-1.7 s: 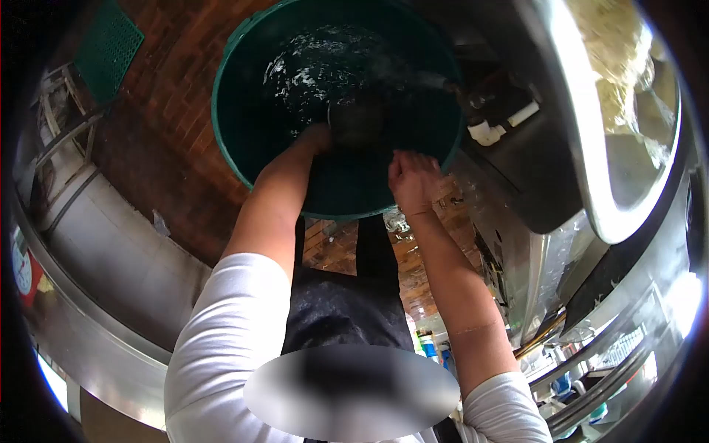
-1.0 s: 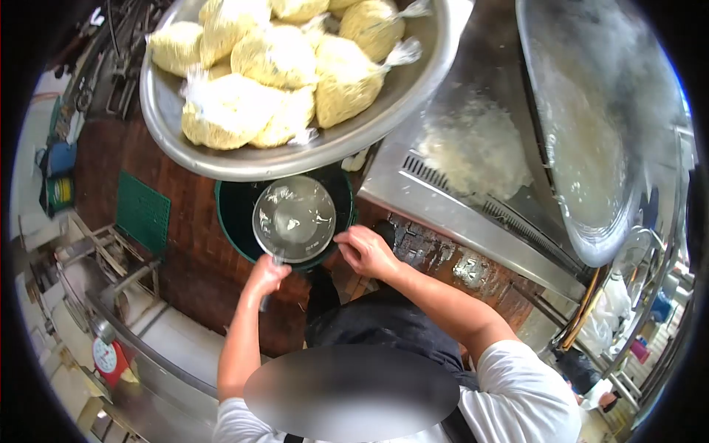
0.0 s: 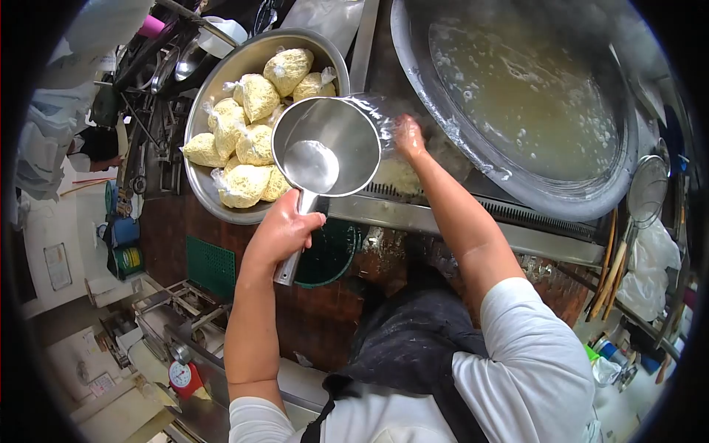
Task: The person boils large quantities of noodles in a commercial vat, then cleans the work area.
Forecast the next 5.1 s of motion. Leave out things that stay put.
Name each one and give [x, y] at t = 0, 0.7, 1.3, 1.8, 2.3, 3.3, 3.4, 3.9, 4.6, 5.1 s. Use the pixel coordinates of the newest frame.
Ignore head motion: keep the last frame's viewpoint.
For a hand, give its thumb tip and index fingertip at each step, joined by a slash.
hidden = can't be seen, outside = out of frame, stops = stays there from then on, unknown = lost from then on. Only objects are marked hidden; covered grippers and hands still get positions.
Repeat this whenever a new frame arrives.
steel water dipper with handle: [326, 150] [440, 136] [462, 146] [546, 179] [539, 189] [417, 145] [424, 146] [450, 130] [411, 124] [233, 232]
left hand: [323, 218]/[314, 207] [406, 209]/[387, 186] [436, 230]/[414, 214] [521, 242]/[510, 217] [503, 251]/[487, 237] [406, 221]/[372, 203] [411, 222]/[376, 204] [440, 216]/[409, 197] [392, 205]/[378, 191] [269, 282]/[254, 274]
right hand: [389, 128]/[387, 124] [456, 154]/[478, 142] [466, 151]/[473, 152] [528, 194]/[531, 189] [525, 192]/[513, 172] [470, 151]/[453, 150] [487, 171]/[473, 168] [470, 153]/[453, 154] [410, 150]/[407, 148] [488, 206]/[489, 197]

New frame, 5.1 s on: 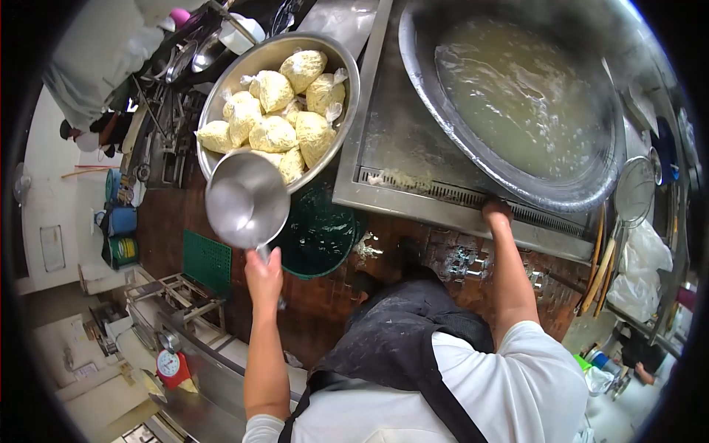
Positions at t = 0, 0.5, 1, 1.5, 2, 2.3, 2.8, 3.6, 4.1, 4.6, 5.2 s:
steel water dipper with handle: [247, 200] [252, 261] [293, 228] [297, 232] [303, 236] [303, 234] [364, 165] [409, 136] [380, 137] [377, 129] [327, 155]
left hand: [276, 249]/[262, 242] [266, 284]/[265, 287] [301, 242]/[296, 242] [327, 248]/[327, 242] [300, 269]/[297, 268] [301, 285]/[294, 281] [354, 221]/[347, 212] [407, 183]/[385, 173] [367, 185]/[358, 175] [355, 177]/[353, 171] [329, 215]/[317, 200]
right hand: [480, 200]/[481, 192] [375, 183]/[380, 172] [383, 194]/[385, 176] [382, 195]/[386, 177] [382, 196]/[388, 178] [383, 197]/[390, 180] [409, 146]/[408, 139] [480, 197]/[481, 190] [441, 186]/[441, 183] [420, 184]/[422, 184] [419, 187]/[421, 189]

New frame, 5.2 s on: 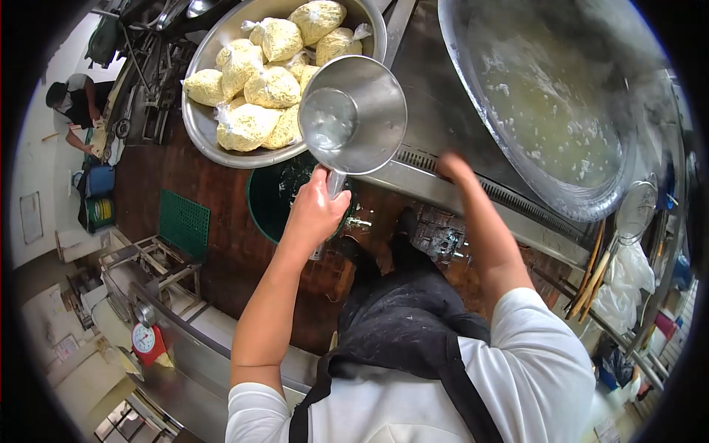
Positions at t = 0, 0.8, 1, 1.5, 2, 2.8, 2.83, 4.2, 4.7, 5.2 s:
steel water dipper with handle: [351, 117] [226, 225] [220, 240] [272, 203] [281, 206] [298, 212] [297, 213] [383, 149] [390, 116] [370, 131]
left hand: [346, 191]/[331, 172] [249, 259]/[248, 258] [236, 266]/[241, 266] [278, 225]/[274, 220] [304, 206]/[300, 204] [288, 253]/[285, 246] [288, 257]/[284, 250] [370, 215]/[350, 197] [376, 178]/[369, 163] [364, 206]/[348, 189]
right hand: [431, 166]/[432, 168] [372, 146]/[377, 147] [444, 168]/[446, 168] [347, 156]/[365, 152] [348, 157]/[365, 150] [347, 157]/[366, 152] [347, 157]/[366, 152] [378, 129]/[374, 130] [380, 145]/[386, 145] [497, 183]/[497, 174]

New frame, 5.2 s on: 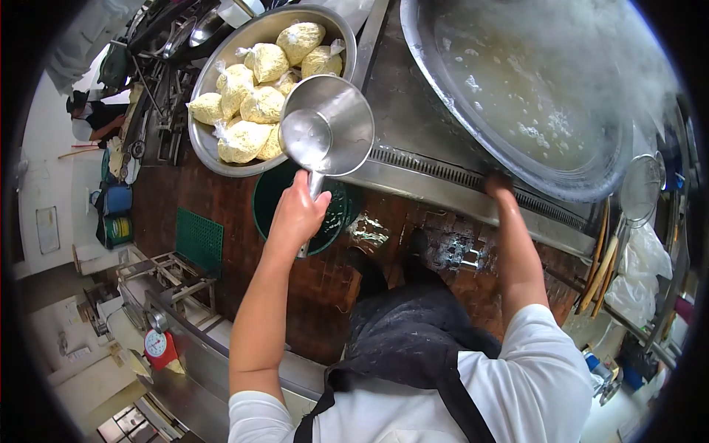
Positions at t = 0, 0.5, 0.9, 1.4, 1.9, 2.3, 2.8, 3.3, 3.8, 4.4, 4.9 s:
steel water dipper with handle: [326, 127] [252, 203] [233, 259] [285, 206] [303, 215] [318, 222] [294, 212] [326, 191] [510, 78] [575, 16] [399, 170]
left hand: [326, 193]/[312, 180] [264, 250]/[271, 258] [255, 289]/[250, 284] [292, 221]/[288, 220] [315, 217]/[311, 215] [311, 220]/[312, 214] [290, 245]/[289, 243] [319, 268]/[309, 257] [479, 124]/[466, 106] [545, 61]/[529, 51] [393, 212]/[389, 214]
right hand: [482, 174]/[483, 166] [360, 149]/[357, 149] [435, 176]/[441, 168] [343, 168]/[349, 152] [343, 168]/[351, 152] [344, 168]/[351, 153] [344, 168]/[356, 154] [409, 204]/[407, 195] [509, 293]/[509, 291] [520, 263]/[522, 263] [516, 237]/[524, 235]

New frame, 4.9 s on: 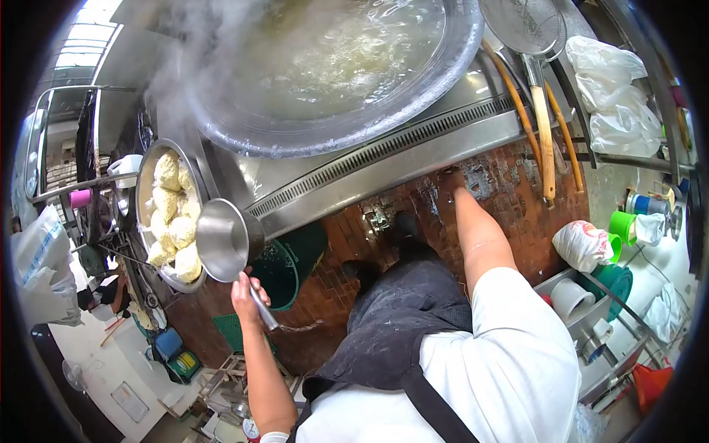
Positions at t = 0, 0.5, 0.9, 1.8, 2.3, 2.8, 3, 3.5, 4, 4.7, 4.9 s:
steel water dipper with handle: [229, 241] [250, 247] [248, 247] [249, 249] [246, 250] [234, 310] [248, 296] hidden hidden [238, 290] [223, 291]
left hand: [241, 273]/[250, 270] [254, 279]/[266, 274] [254, 279]/[264, 275] [258, 281]/[265, 276] [268, 287]/[271, 286] [247, 327]/[256, 328] [262, 304]/[265, 308] [282, 267]/[283, 269] [289, 270]/[289, 268] [257, 319]/[255, 317] [248, 331]/[243, 325]
right hand: [433, 171]/[444, 162] [427, 169]/[439, 157] [428, 169]/[440, 158] [431, 167]/[437, 158] [421, 228]/[427, 224] [262, 251]/[240, 233] [254, 249]/[231, 228] [262, 244]/[236, 225] [266, 244]/[236, 226] [252, 251]/[231, 231] [249, 245]/[235, 231]

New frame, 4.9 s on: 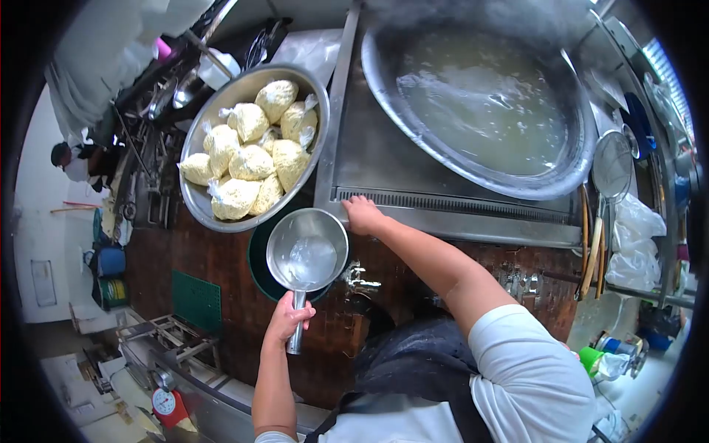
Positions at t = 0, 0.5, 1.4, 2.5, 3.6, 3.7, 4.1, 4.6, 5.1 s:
steel water dipper with handle: [307, 251] [466, 141] [542, 102] [282, 260] [306, 255] [301, 257] [294, 260] [360, 136] [405, 108]
left hand: [314, 310]/[305, 302] [450, 215]/[436, 198] [536, 154]/[526, 143] [293, 271]/[291, 278] [298, 279]/[298, 275] [293, 286]/[294, 282] [299, 307]/[292, 305] [348, 207]/[336, 196] [388, 161]/[374, 152]
right hand: [349, 222]/[343, 200] [460, 138]/[458, 138] [555, 184]/[562, 175] [328, 228]/[322, 192] [331, 228]/[325, 191] [331, 227]/[325, 191] [331, 227]/[328, 192] [375, 111]/[383, 97] [411, 160]/[419, 146]

